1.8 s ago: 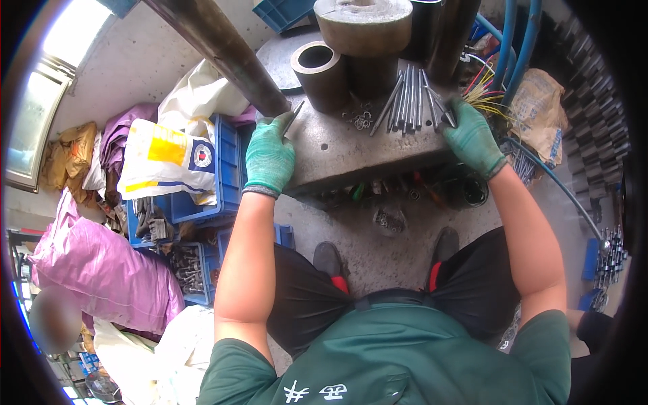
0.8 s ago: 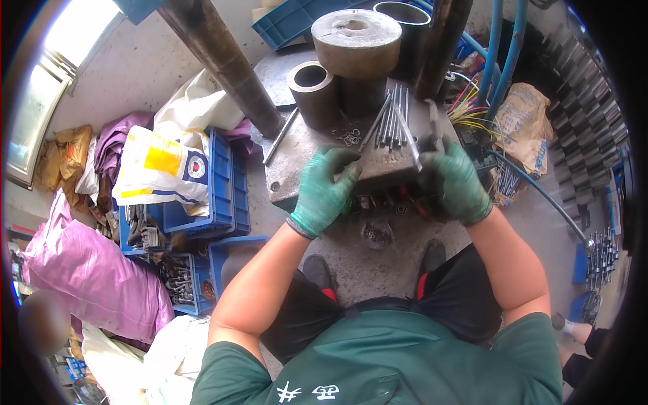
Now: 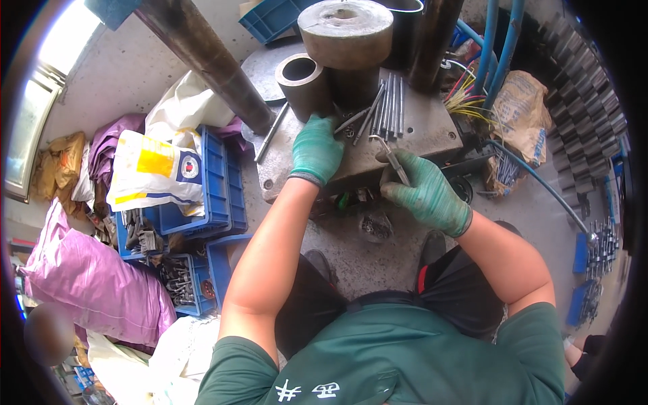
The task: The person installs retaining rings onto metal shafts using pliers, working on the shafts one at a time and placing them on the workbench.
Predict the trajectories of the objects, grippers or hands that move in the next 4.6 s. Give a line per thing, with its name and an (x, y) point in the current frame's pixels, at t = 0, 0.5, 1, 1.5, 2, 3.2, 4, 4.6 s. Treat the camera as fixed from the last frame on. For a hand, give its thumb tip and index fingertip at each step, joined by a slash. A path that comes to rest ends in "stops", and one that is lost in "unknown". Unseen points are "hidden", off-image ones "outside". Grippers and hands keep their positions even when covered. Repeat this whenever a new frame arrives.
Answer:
bent-nose retaining ring pliers: (393, 161) (394, 152) (383, 152) (373, 154) (370, 158) (382, 162) (372, 174) (373, 177)
steel shaft: (346, 124) (324, 118) (327, 123) (324, 143) (322, 144) (353, 151) (353, 151) (342, 145)
left hand: (337, 138)/(335, 123) (326, 134)/(324, 121) (323, 136)/(319, 132) (334, 144)/(338, 147) (334, 146)/(334, 150) (340, 159)/(349, 148) (329, 162)/(352, 142) (325, 147)/(347, 133)
right hand: (388, 189)/(380, 161) (395, 180)/(391, 139) (399, 175)/(391, 141) (396, 169)/(380, 138) (392, 167)/(375, 143) (399, 183)/(382, 163) (387, 195)/(371, 174) (381, 194)/(370, 172)

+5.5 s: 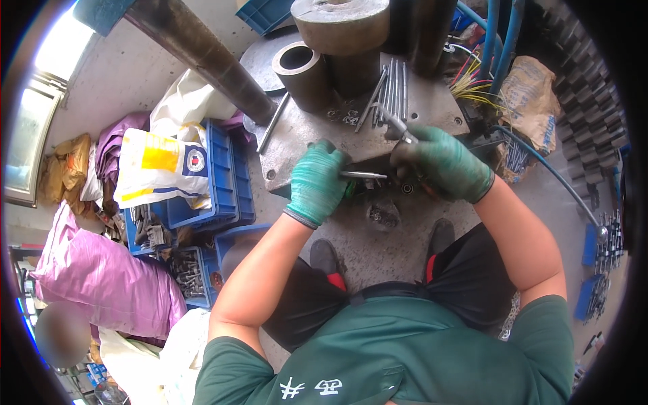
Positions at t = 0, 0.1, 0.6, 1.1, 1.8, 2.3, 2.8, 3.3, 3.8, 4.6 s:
bent-nose retaining ring pliers: (396, 124) (412, 123) (370, 155) (363, 155) (386, 139) (399, 146) (382, 165) (381, 149) (411, 90) (440, 84)
steel shaft: (346, 174) (350, 173) (311, 148) (305, 148) (315, 137) (339, 153) (339, 166) (320, 146) (279, 112) (291, 124)
steel shaft: (405, 92) (405, 92) (405, 92) (405, 92) (405, 92) (405, 92) (405, 92) (405, 92) (405, 92) (415, 83)
left hand: (345, 172)/(346, 157) (346, 169)/(345, 158) (325, 147)/(330, 150) (327, 148)/(327, 150) (322, 147)/(327, 132) (329, 158)/(336, 136) (338, 163)/(350, 154) (324, 150)/(336, 139) (277, 136)/(284, 118) (332, 133)/(331, 115)
right hand: (403, 153)/(389, 140) (411, 144)/(392, 129) (399, 164)/(373, 139) (387, 162)/(365, 140) (401, 153)/(379, 126) (410, 164)/(391, 136) (403, 188)/(385, 161) (396, 179)/(381, 164) (411, 105)/(416, 87) (421, 99)/(422, 92)

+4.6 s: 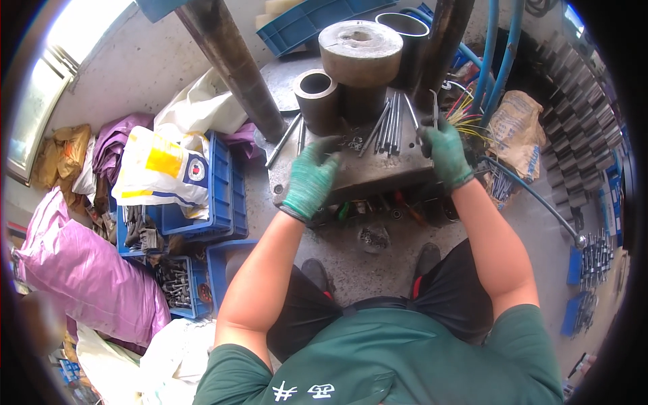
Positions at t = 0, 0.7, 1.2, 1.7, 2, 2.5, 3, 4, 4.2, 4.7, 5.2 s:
bent-nose retaining ring pliers: (435, 116) (413, 156) (418, 159) (384, 157) (379, 160) (376, 160) (378, 162) (401, 159) (396, 170) (384, 179) (376, 177)
steel shaft: (413, 115) (354, 136) (337, 133) (329, 136) (333, 154) (334, 158) (336, 157) (367, 154) (366, 160) (367, 158) (362, 146)
left hand: (337, 155)/(336, 139) (345, 147)/(348, 136) (334, 144)/(331, 132) (337, 139)/(337, 132) (340, 149)/(337, 146) (341, 150)/(338, 151) (344, 153)/(345, 151) (350, 183)/(361, 156) (347, 170)/(360, 153) (345, 167)/(365, 153) (339, 155)/(362, 143)
right hand: (417, 130)/(419, 123) (399, 158)/(396, 151) (404, 158)/(400, 154) (396, 184)/(389, 148) (401, 177)/(383, 146) (399, 176)/(380, 148) (405, 175)/(384, 150) (414, 181)/(396, 158) (410, 188)/(390, 164) (401, 198)/(380, 177) (387, 192)/(374, 163)

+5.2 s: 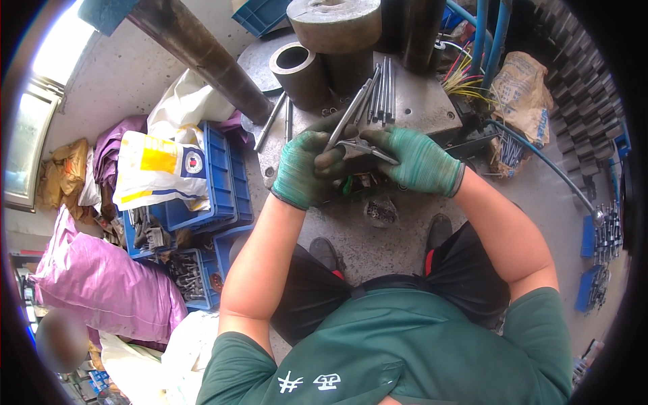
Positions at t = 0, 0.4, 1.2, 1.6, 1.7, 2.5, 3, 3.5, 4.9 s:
bent-nose retaining ring pliers: (369, 149) (387, 119) (394, 109) (389, 113) (386, 115) (375, 124) (371, 124) (367, 128) (389, 113)
steel shaft: (346, 117) (325, 118) (323, 104) (312, 101) (309, 101) (314, 104) (313, 118) (317, 125) (335, 115)
left hand: (324, 130)/(349, 114) (319, 128)/(331, 105) (322, 118)/(316, 106) (318, 114)/(312, 104) (316, 113)/(311, 105) (321, 113)/(315, 105) (322, 111)/(323, 112) (329, 118)/(330, 115) (326, 130)/(331, 112)
right hand: (382, 164)/(365, 134) (390, 151)/(376, 135) (394, 141)/(387, 126) (391, 144)/(384, 127) (390, 145)/(383, 124) (397, 140)/(384, 112) (399, 140)/(379, 112) (393, 141)/(369, 113) (397, 127)/(388, 101)

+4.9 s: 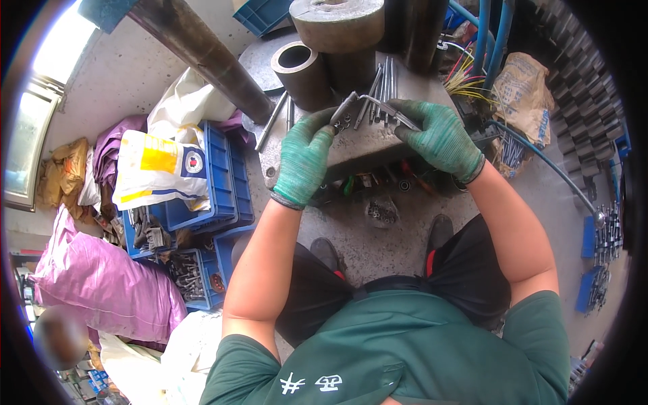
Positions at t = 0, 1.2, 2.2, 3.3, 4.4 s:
bent-nose retaining ring pliers: (393, 113) (383, 147) (408, 93) (422, 85) (385, 143)
steel shaft: (339, 114) (339, 147) (281, 130) stops
steel shaft: (369, 98) (369, 98) (369, 98) (316, 128) (311, 124)
left hand: (329, 130)/(335, 112) (335, 134)/(354, 134) (325, 124)/(325, 103) (315, 122)/(306, 111) (331, 129)/(331, 120)
right hand: (401, 128)/(392, 101) (398, 168)/(381, 156) (407, 111)/(411, 94) (413, 105)/(415, 92) (373, 153)/(374, 146)

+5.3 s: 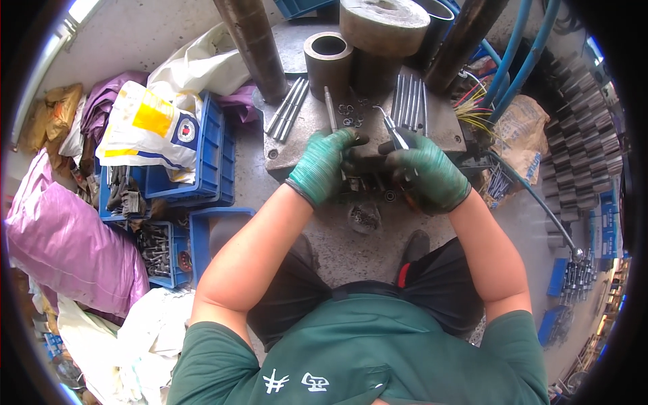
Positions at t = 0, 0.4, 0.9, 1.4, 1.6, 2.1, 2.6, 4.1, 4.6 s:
bent-nose retaining ring pliers: (395, 134) (385, 142) (402, 123) (423, 132) (413, 146) (384, 160) (381, 156) (381, 149) (404, 117)
steel shaft: (334, 130) (329, 124) (348, 115) (369, 128) (371, 138) (371, 136) (357, 120) (318, 96) (359, 116)
left hand: (353, 130)/(360, 135) (345, 127)/(352, 133) (344, 127)/(349, 124) (352, 141)/(351, 128) (353, 140)/(356, 132) (343, 146)/(366, 133) (332, 129)/(355, 116) (312, 119)/(329, 94) (372, 139)/(363, 123)
right hand: (394, 156)/(381, 146) (408, 154)/(389, 129) (412, 143)/(404, 116) (430, 150)/(418, 122) (423, 166)/(406, 140) (397, 179)/(382, 159) (390, 182)/(373, 161) (385, 152)/(383, 142) (382, 137)/(386, 128)

